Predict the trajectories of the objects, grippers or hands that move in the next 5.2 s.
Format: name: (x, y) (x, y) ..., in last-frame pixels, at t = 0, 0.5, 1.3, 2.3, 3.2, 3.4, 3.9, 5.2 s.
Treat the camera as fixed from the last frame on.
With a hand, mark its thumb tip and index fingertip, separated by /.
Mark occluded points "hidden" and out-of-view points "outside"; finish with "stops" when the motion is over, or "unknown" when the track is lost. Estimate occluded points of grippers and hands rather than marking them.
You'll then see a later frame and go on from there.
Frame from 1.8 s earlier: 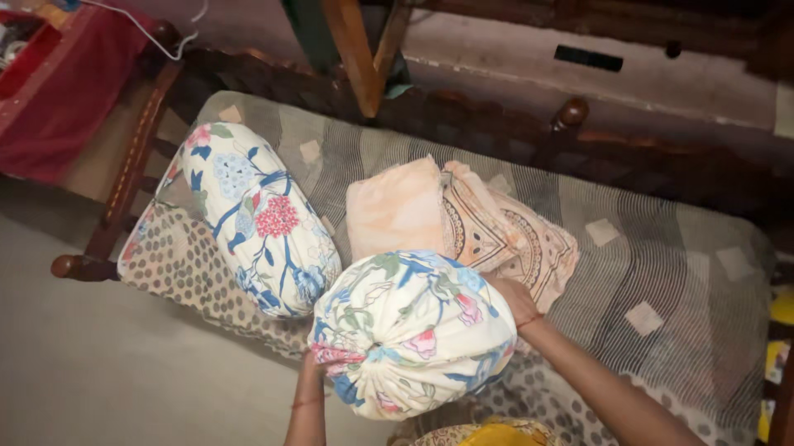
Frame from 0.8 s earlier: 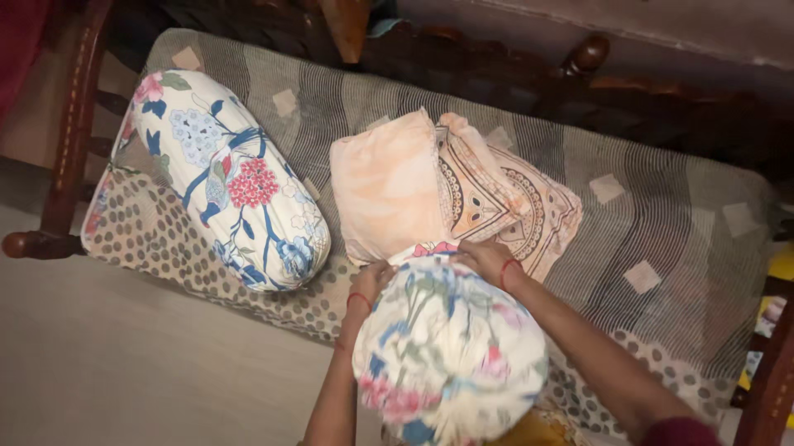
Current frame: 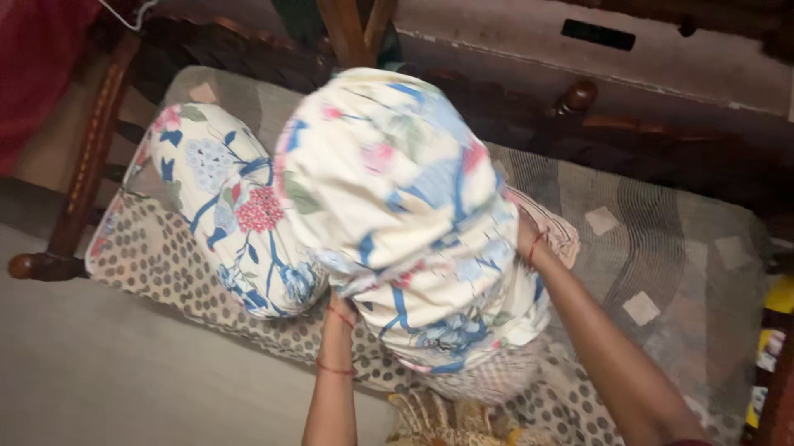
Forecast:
bolster pillow with floral drawstring cover: (416, 242) (399, 246) (394, 249) (390, 248) (388, 265) (383, 286) (376, 305) (354, 335)
left hand: (339, 272)/(358, 264) (331, 261)/(296, 266) (324, 169)/(301, 163) (354, 270)/(330, 254) (360, 241)/(360, 234) (322, 261)/(341, 207) (321, 256)/(325, 244) (267, 354)/(238, 364)
right hand: (487, 207)/(480, 197) (428, 230)/(430, 203) (452, 238)/(468, 239) (443, 280)/(437, 275) (419, 220)/(416, 205) (401, 245)/(389, 227) (383, 290)/(373, 285) (392, 330)/(382, 318)

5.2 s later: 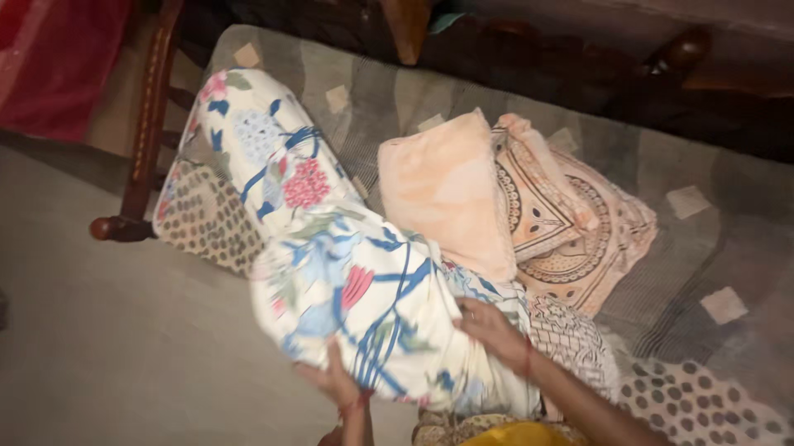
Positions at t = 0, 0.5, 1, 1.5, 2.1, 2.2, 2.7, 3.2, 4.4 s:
bolster pillow with floral drawstring cover: (416, 325) (501, 223) (510, 230) (503, 239) (513, 250) (508, 255) (530, 251) (516, 245) (521, 265)
left hand: (329, 337)/(301, 342) (390, 221)/(359, 202) (477, 189)/(446, 155) (483, 199)/(451, 165) (472, 206)/(444, 170) (471, 212)/(442, 174) (525, 217)/(509, 184) (530, 281)/(532, 267) (494, 319)/(495, 315)
right hand: (458, 325)/(446, 309) (468, 289)/(475, 264) (548, 225)/(534, 208) (581, 297)/(571, 288) (585, 260)/(579, 254) (608, 300)/(603, 304) (558, 236)/(558, 216) (566, 271)/(558, 254) (497, 279)/(488, 263)

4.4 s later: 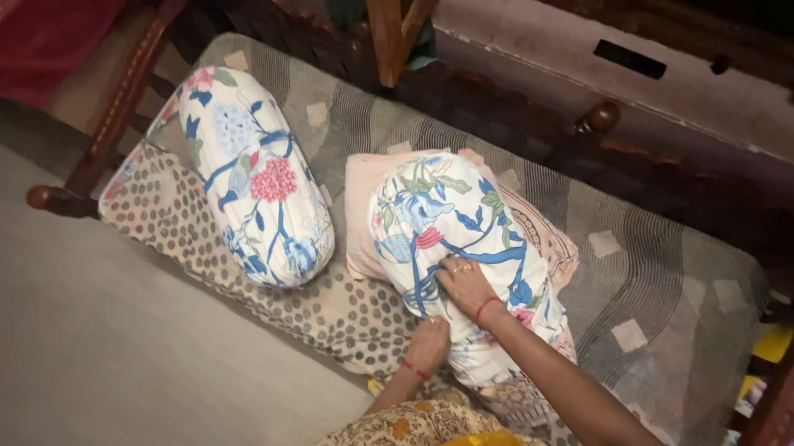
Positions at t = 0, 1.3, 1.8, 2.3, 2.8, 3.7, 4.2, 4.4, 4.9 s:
bolster pillow with floral drawstring cover: (469, 279) (494, 236) (467, 241) (456, 239) (454, 245) (467, 247) (433, 251) (418, 264) (407, 265)
left hand: (442, 330)/(443, 327) (425, 254)/(418, 237) (437, 267)/(423, 244) (439, 269)/(440, 262) (467, 312)/(466, 308) (469, 290)/(467, 259) (410, 237)/(375, 234) (434, 234)/(388, 201) (421, 256)/(378, 215)
right hand: (447, 287)/(440, 271) (469, 297)/(486, 274) (472, 251)/(464, 233) (472, 310)/(468, 303) (500, 272)/(488, 262) (540, 265)/(535, 243) (460, 255)/(455, 247) (442, 289)/(437, 286) (458, 308)/(462, 290)

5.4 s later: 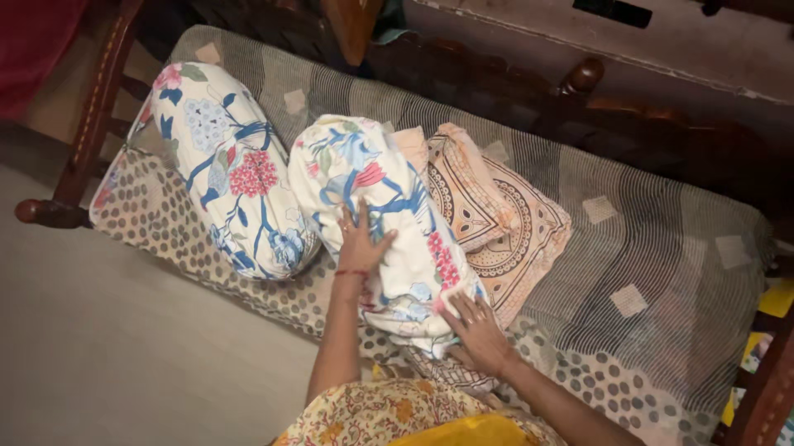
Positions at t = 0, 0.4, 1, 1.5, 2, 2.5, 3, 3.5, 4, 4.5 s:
bolster pillow with floral drawstring cover: (387, 248) (417, 238) (429, 225) (452, 212) (470, 251) (479, 234) (499, 239) (495, 240) (537, 271) (464, 247)
left hand: (397, 235)/(359, 199) (390, 315)/(379, 307) (434, 334)/(428, 314) (473, 312)/(463, 283) (474, 302)/(452, 285) (497, 304)/(489, 297) (569, 379)/(548, 358) (434, 292)/(426, 288) (418, 301)/(413, 287) (474, 432)/(450, 404)
right hand: (447, 346)/(447, 310) (502, 231)/(500, 222) (459, 364)/(464, 332) (482, 314)/(507, 289) (525, 290)/(524, 273) (479, 329)/(500, 306) (511, 267)/(511, 250) (519, 239)/(523, 221) (583, 221)/(587, 193) (510, 223)/(516, 197)

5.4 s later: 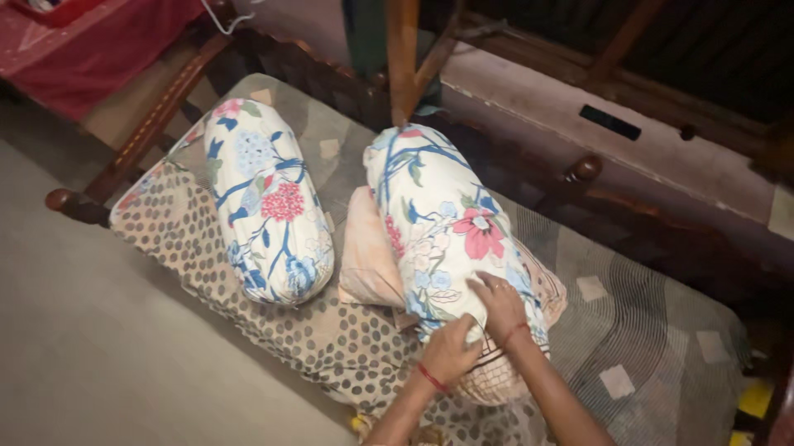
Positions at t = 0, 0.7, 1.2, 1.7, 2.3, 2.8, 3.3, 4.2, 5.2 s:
bolster pillow with floral drawstring cover: (457, 258) (458, 261) (465, 250) (487, 237) (484, 250) (471, 243) (439, 241) (429, 250) (399, 230)
left hand: (480, 342)/(473, 326) (443, 273)/(432, 244) (436, 320)/(424, 297) (498, 339)/(499, 332) (464, 293)/(472, 268) (398, 261)/(401, 251) (474, 279)/(445, 207) (412, 258)/(426, 235) (430, 235)/(402, 168)
right hand: (483, 302)/(468, 279) (493, 354)/(491, 332) (533, 263)/(530, 258) (503, 249)/(500, 225) (520, 279)/(523, 266) (558, 301)/(556, 274) (505, 198)/(505, 184) (471, 319)/(479, 310) (449, 271)/(457, 254)

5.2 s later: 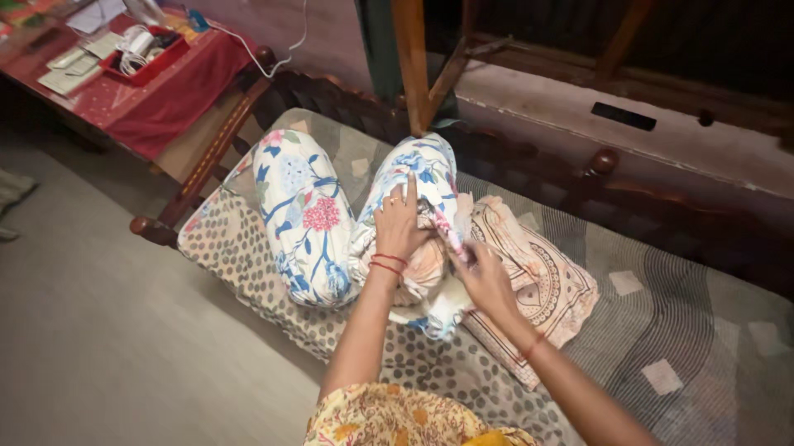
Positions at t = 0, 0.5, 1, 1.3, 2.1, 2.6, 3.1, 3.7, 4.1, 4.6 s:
bolster pillow with floral drawstring cover: (409, 229) (417, 223) (379, 182) (370, 279) (420, 400) (440, 444) (471, 368) (464, 416) (440, 421) (497, 400)
left hand: (439, 233)/(409, 174) (437, 232)/(423, 210) (268, 144)/(267, 127) (191, 191)/(182, 175) (273, 393)/(286, 335) (449, 401)/(438, 366) (428, 393)/(405, 383) (422, 323)/(397, 276) (602, 369)/(580, 288) (508, 356)/(497, 344)
right hand: (456, 264)/(465, 249) (450, 317)/(454, 308) (597, 104)/(576, 92) (582, 0)/outside outside outside outside unknown

